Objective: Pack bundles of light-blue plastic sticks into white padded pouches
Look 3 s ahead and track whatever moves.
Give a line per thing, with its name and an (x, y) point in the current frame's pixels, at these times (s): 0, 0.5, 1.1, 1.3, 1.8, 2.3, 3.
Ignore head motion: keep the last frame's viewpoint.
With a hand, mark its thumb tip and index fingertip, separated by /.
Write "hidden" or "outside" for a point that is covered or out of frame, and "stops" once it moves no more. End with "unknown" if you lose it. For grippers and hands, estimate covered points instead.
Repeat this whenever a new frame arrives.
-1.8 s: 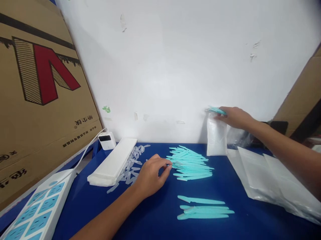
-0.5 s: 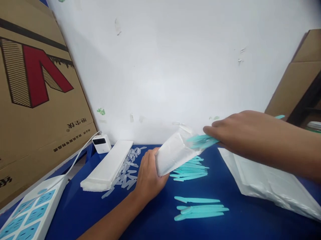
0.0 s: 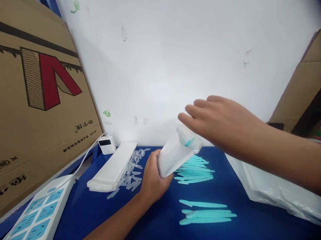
white padded pouch: (178, 151) (169, 148) (166, 158) (168, 167) (178, 181) (180, 147) (189, 138)
bundle of light-blue sticks: (189, 142) (182, 150) (170, 163) (167, 167) (173, 182) hidden hidden
left hand: (168, 170)/(162, 152) (173, 166)/(156, 149) (160, 169)/(158, 157) unknown
right hand: (191, 125)/(191, 128) (172, 160)/(175, 161) (169, 169)/(167, 172) (171, 186)/(172, 184) (174, 195)/(164, 183) (180, 168)/(174, 164) (191, 155)/(184, 152)

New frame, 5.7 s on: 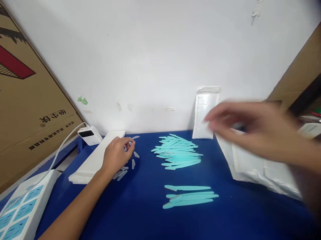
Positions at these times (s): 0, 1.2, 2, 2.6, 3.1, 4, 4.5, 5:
bundle of light-blue sticks: (191, 198) (178, 166) (178, 161) (175, 161) (174, 160) (184, 158) (183, 162) (186, 156)
small clear plastic cap: hidden (139, 154) (160, 158) (161, 159) (163, 160) hidden hidden hidden
small clear plastic cap: hidden hidden hidden hidden hidden (146, 162) (166, 203) (174, 205)
left hand: (135, 143)/(135, 144) (139, 153)/(137, 154) (159, 154)/(157, 157) (160, 157)/(159, 159) (160, 160)/(159, 160) (145, 162)/(142, 163) (159, 176)/(157, 174) (167, 200)/(169, 202)

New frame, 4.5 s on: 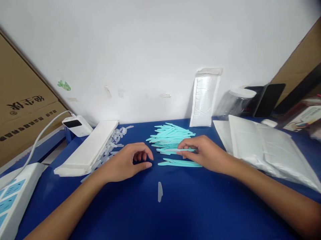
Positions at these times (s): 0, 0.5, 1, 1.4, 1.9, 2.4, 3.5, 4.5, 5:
bundle of light-blue sticks: (179, 150) (182, 143) (183, 145) (185, 138) (191, 134) (191, 135) (172, 157) (182, 144) (183, 144)
small clear plastic cap: (160, 191) (169, 193) (167, 170) (172, 170) (160, 151) (158, 149) (162, 155) hidden hidden
small clear plastic cap: hidden hidden hidden hidden hidden hidden hidden (117, 162) (137, 159)
left hand: (153, 165)/(151, 163) (162, 188)/(163, 190) (172, 175)/(161, 171) (169, 173)/(166, 173) (157, 149)/(154, 153) (156, 148)/(154, 151) (162, 152)/(162, 153) (117, 165)/(117, 161) (141, 151)/(136, 155)
right hand: (177, 152)/(179, 154) (181, 145)/(182, 148) (185, 145)/(182, 146) (182, 142)/(186, 145) (184, 147)/(187, 148) (185, 148)/(187, 150) (173, 162)/(182, 166) (186, 159)/(192, 157) (185, 159)/(194, 158)

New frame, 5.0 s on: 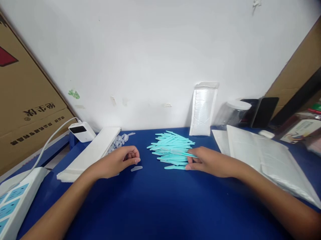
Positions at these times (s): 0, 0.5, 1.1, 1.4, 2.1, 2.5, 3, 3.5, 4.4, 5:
bundle of light-blue sticks: (183, 153) (182, 152) (185, 152) (187, 147) (188, 143) (185, 150) (178, 161) (182, 154) (183, 159) (188, 151)
small clear plastic cap: hidden (147, 153) (151, 151) (156, 153) (157, 154) (163, 163) hidden hidden hidden hidden
small clear plastic cap: (136, 168) (136, 168) (136, 168) (136, 168) (136, 168) (137, 168) (138, 168) (139, 168) (151, 159) (153, 153)
left hand: (143, 159)/(137, 163) (150, 153)/(152, 149) (152, 154)/(155, 150) (150, 154)/(154, 151) (150, 156)/(153, 157) (155, 163)/(161, 164) (152, 158)/(156, 156) (147, 162)/(141, 161) (155, 159)/(155, 157) (153, 154)/(151, 150)
right hand: (185, 169)/(194, 168) (187, 166)/(193, 166) (182, 160)/(190, 165) (181, 159)/(188, 170) (183, 158)/(191, 167) (178, 166)/(183, 171) (177, 168)/(181, 176) (182, 160)/(190, 167) (189, 174)/(194, 172) (184, 167)/(190, 167)

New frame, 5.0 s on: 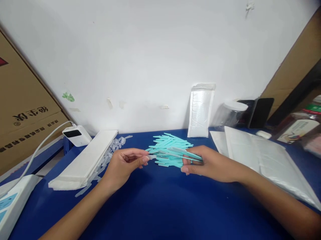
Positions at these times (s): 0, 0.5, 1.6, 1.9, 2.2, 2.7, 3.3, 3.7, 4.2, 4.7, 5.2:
bundle of light-blue sticks: (187, 155) (188, 152) (174, 171) (174, 168) (181, 157) (182, 155) (186, 150) (190, 142) (196, 135) (194, 136) (198, 133)
small clear plastic cap: (151, 157) (154, 158) (160, 169) hidden hidden hidden hidden hidden hidden hidden hidden
small clear plastic cap: hidden hidden hidden hidden hidden (121, 164) (142, 160) (149, 156) (152, 155) (154, 157) (150, 153)
left hand: (150, 158)/(149, 154) (152, 161)/(150, 157) (159, 172)/(158, 172) (161, 172)/(161, 167) (133, 161)/(131, 159) (126, 166)/(122, 165) (144, 160)/(143, 159) (149, 159)/(148, 157) (149, 157)/(150, 154) (150, 159)/(152, 155) (147, 152)/(147, 152)
right hand: (183, 172)/(188, 171) (183, 171)/(189, 171) (171, 180)/(182, 184) (174, 174)/(183, 181) (181, 166)/(191, 167) (184, 164)/(192, 164) (182, 157)/(190, 161) (181, 154)/(184, 154) (183, 147)/(184, 146) (181, 149)/(183, 149) (184, 146)/(186, 145)

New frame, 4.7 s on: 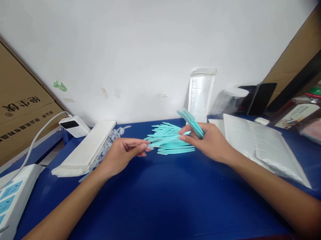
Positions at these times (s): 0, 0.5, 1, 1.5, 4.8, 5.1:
white padded pouch: (201, 95) (201, 95) (201, 95) (201, 95) (162, 131) (166, 138)
bundle of light-blue sticks: (192, 123) (195, 120) (199, 117) (195, 123) (263, 113) (193, 131)
left hand: (148, 146)/(150, 143) (145, 140)/(146, 141) (144, 139)/(145, 140) (146, 141)/(148, 144) (133, 143)/(135, 132) (141, 148)/(143, 137)
right hand: (179, 136)/(181, 136) (181, 132)/(183, 133) (183, 131)/(186, 131) (180, 135)/(181, 135) (215, 119)/(201, 123) (190, 139)/(202, 149)

